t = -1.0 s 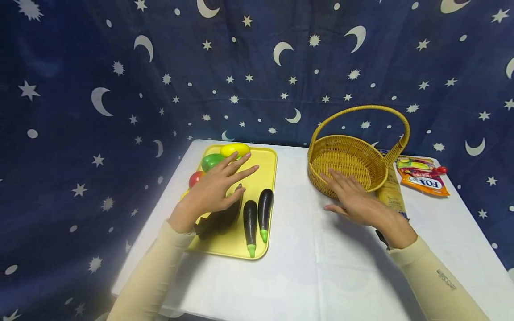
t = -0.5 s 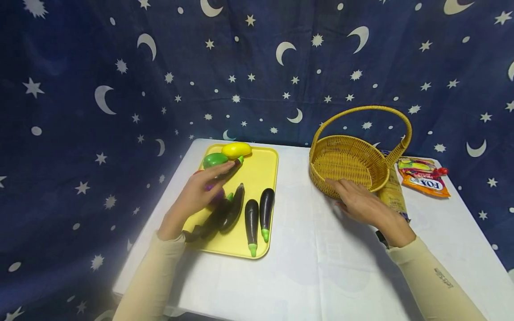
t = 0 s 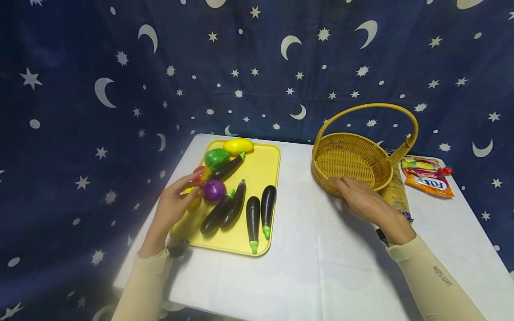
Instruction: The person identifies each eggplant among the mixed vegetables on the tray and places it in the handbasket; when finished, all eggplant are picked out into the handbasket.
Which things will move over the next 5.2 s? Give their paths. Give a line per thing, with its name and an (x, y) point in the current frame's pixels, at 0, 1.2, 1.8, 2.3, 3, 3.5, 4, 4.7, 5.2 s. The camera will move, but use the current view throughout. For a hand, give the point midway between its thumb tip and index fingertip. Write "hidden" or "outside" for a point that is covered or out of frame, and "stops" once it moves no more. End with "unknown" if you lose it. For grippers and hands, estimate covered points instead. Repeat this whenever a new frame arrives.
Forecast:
left hand: (201, 181) (175, 201) (174, 206) (177, 209) (177, 211) (176, 212) stops

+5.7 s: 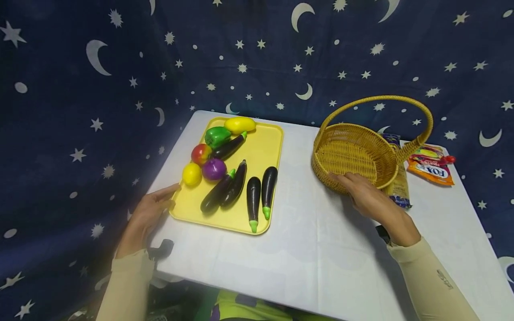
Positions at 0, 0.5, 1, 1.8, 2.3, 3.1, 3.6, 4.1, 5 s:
woven wicker handbasket: (355, 157) (355, 160) (354, 164) (353, 168) (352, 173) stops
right hand: (343, 183) (341, 188) (340, 191) (338, 198) (339, 205) (338, 205) (336, 203) (326, 202) (268, 214)

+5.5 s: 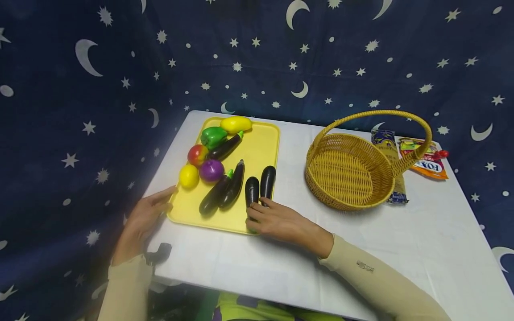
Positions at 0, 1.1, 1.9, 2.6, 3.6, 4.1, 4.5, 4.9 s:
dark eggplant with green stem: (252, 202) (250, 203) (250, 203) (254, 195) (328, 169) (341, 150) (331, 141) (333, 143)
right hand: (256, 221) (248, 222) (247, 224) (260, 204) (338, 180) (353, 152) (341, 139) (345, 136)

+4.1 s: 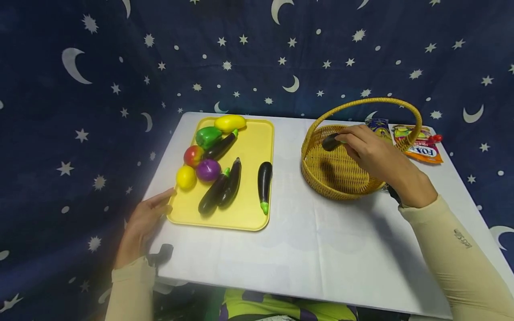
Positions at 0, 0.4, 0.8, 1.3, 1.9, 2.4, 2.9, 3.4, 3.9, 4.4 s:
dark eggplant with green stem: (333, 142) (323, 133) (325, 134) (333, 135) (327, 143) (327, 146) stops
right hand: (344, 143) (333, 131) (337, 128) (351, 125) (348, 138) (347, 143) (344, 142) (342, 139) (342, 138) (335, 146)

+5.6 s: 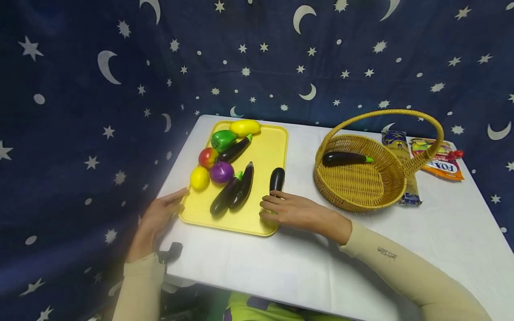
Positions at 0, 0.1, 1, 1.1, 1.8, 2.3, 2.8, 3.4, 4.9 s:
dark eggplant with green stem: (276, 190) (276, 190) (275, 188) (275, 189) (275, 186) (274, 187) (287, 181) (332, 173) (342, 162)
right hand: (271, 212) (271, 212) (270, 213) (269, 213) (273, 199) (281, 192) (298, 187) (343, 180) (358, 153)

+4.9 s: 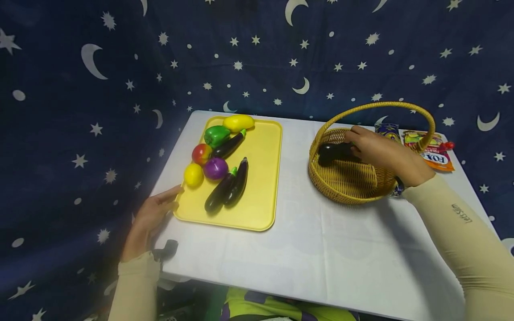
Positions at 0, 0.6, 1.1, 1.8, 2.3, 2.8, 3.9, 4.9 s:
right hand: (352, 147) (359, 155) (359, 160) (354, 160) (357, 161) (358, 161) (358, 166) (326, 164)

